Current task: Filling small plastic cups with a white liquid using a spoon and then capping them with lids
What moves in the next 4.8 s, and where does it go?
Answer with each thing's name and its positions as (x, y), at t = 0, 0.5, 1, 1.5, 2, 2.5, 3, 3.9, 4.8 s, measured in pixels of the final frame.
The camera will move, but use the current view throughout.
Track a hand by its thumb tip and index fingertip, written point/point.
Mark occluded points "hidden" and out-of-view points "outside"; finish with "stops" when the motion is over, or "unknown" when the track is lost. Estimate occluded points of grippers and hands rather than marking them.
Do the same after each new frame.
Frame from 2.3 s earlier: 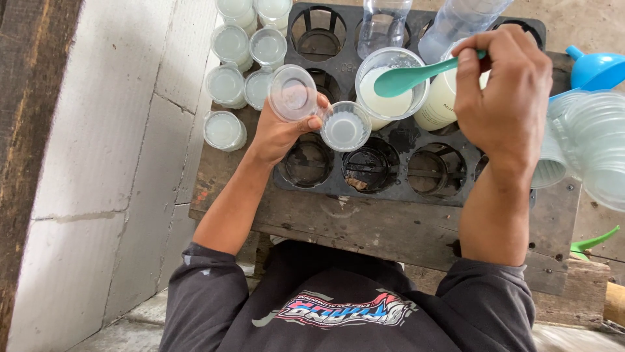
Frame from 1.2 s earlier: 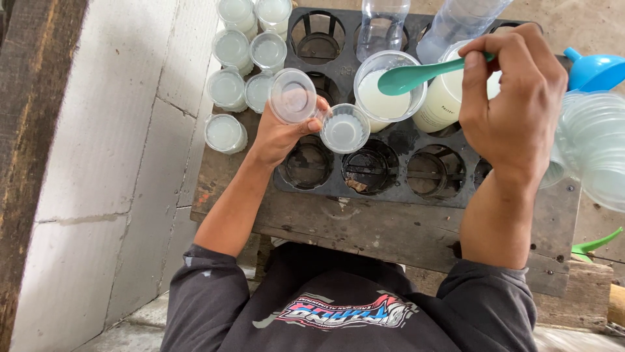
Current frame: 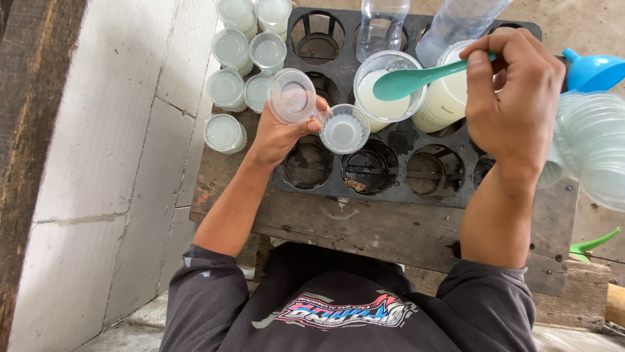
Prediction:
teal plastic spoon: (416, 78) (377, 104) (417, 73) (403, 86) (409, 82) (384, 96) (425, 61) (427, 56) (418, 68)
small clear plastic cup with hinged lid: (344, 129) (344, 130) (344, 130) (344, 130) (344, 130) (346, 131) (335, 122) (332, 85) (334, 108)
left hand: (320, 122)/(322, 107) (320, 123)/(323, 110) (320, 124)/(323, 108) (321, 123)/(322, 108) (321, 123)/(324, 108) (324, 124)/(326, 112) (310, 113)/(314, 102) (305, 72)/(313, 65) (310, 95)/(316, 86)
right hand: (480, 52)/(467, 59) (420, 85)/(413, 87) (466, 50)/(461, 54) (436, 66)/(435, 68) (468, 55)/(453, 63) (429, 73)/(425, 77) (486, 33)/(479, 40) (483, 33)/(476, 37) (467, 43)/(462, 48)

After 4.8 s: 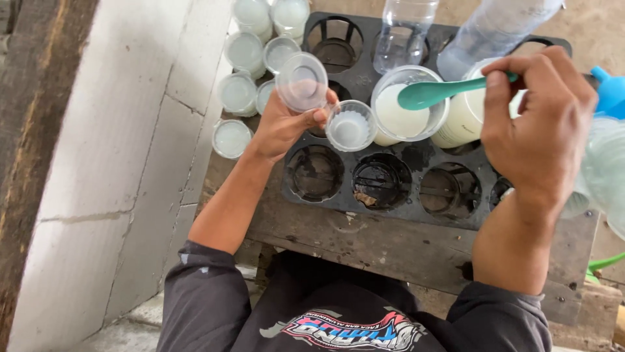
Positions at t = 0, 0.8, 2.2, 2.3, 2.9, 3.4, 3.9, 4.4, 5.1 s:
teal plastic spoon: (441, 90) (427, 98) (396, 116) (396, 117) (451, 91) (438, 93) (427, 101) (429, 100) (390, 120)
small clear plastic cup with hinged lid: (350, 126) (353, 134) (356, 138) stops
left hand: (326, 112)/(332, 102) (328, 120)/(335, 108) (332, 122)/(339, 113) (331, 123)/(336, 112) (333, 125)/(339, 115) stops
right hand: (498, 68)/(491, 72) (481, 77)/(468, 82) (445, 117)/(440, 117) (446, 117)/(441, 115) (516, 67)/(507, 72) (487, 72)/(482, 74) (471, 80)/(468, 82) (485, 77)/(472, 83) (436, 106)/(429, 105)

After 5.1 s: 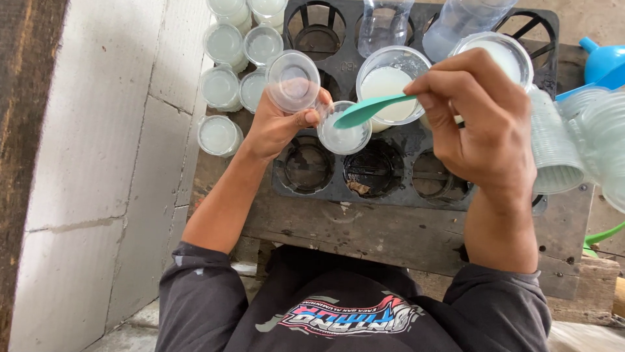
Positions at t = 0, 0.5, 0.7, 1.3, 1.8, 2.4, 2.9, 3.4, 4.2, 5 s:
teal plastic spoon: (374, 105) (429, 72) (419, 77) (417, 78) (400, 95) (425, 72) (411, 83) (418, 79) (398, 90) (407, 91)
right hand: (420, 86)/(413, 86) (491, 43)/(481, 49) (474, 50)/(465, 54) (474, 48)/(463, 55) (465, 60)/(454, 67) (496, 40)/(484, 45) (454, 57)/(450, 59) (476, 48)/(463, 59) (465, 65)/(456, 70) (450, 63)/(444, 70)

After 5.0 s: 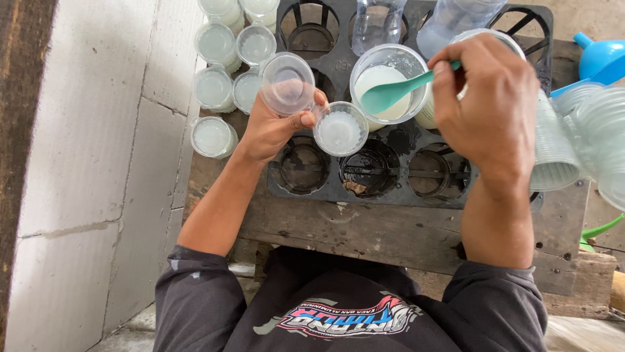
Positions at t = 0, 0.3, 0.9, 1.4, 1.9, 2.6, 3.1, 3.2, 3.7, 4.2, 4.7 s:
teal plastic spoon: (401, 89) (418, 81) (376, 108) (414, 80) (407, 83) (382, 100) (401, 81) (415, 68) (397, 86) (413, 83) (373, 103)
right hand: (444, 60)/(439, 67) (483, 47)/(469, 57) (427, 86)/(420, 88) (467, 50)/(460, 54) (460, 52)/(449, 60) (436, 67)/(429, 74) (470, 46)/(458, 57) (479, 37)/(467, 46) (439, 60)/(433, 60) (483, 49)/(466, 56) (423, 82)/(413, 83)

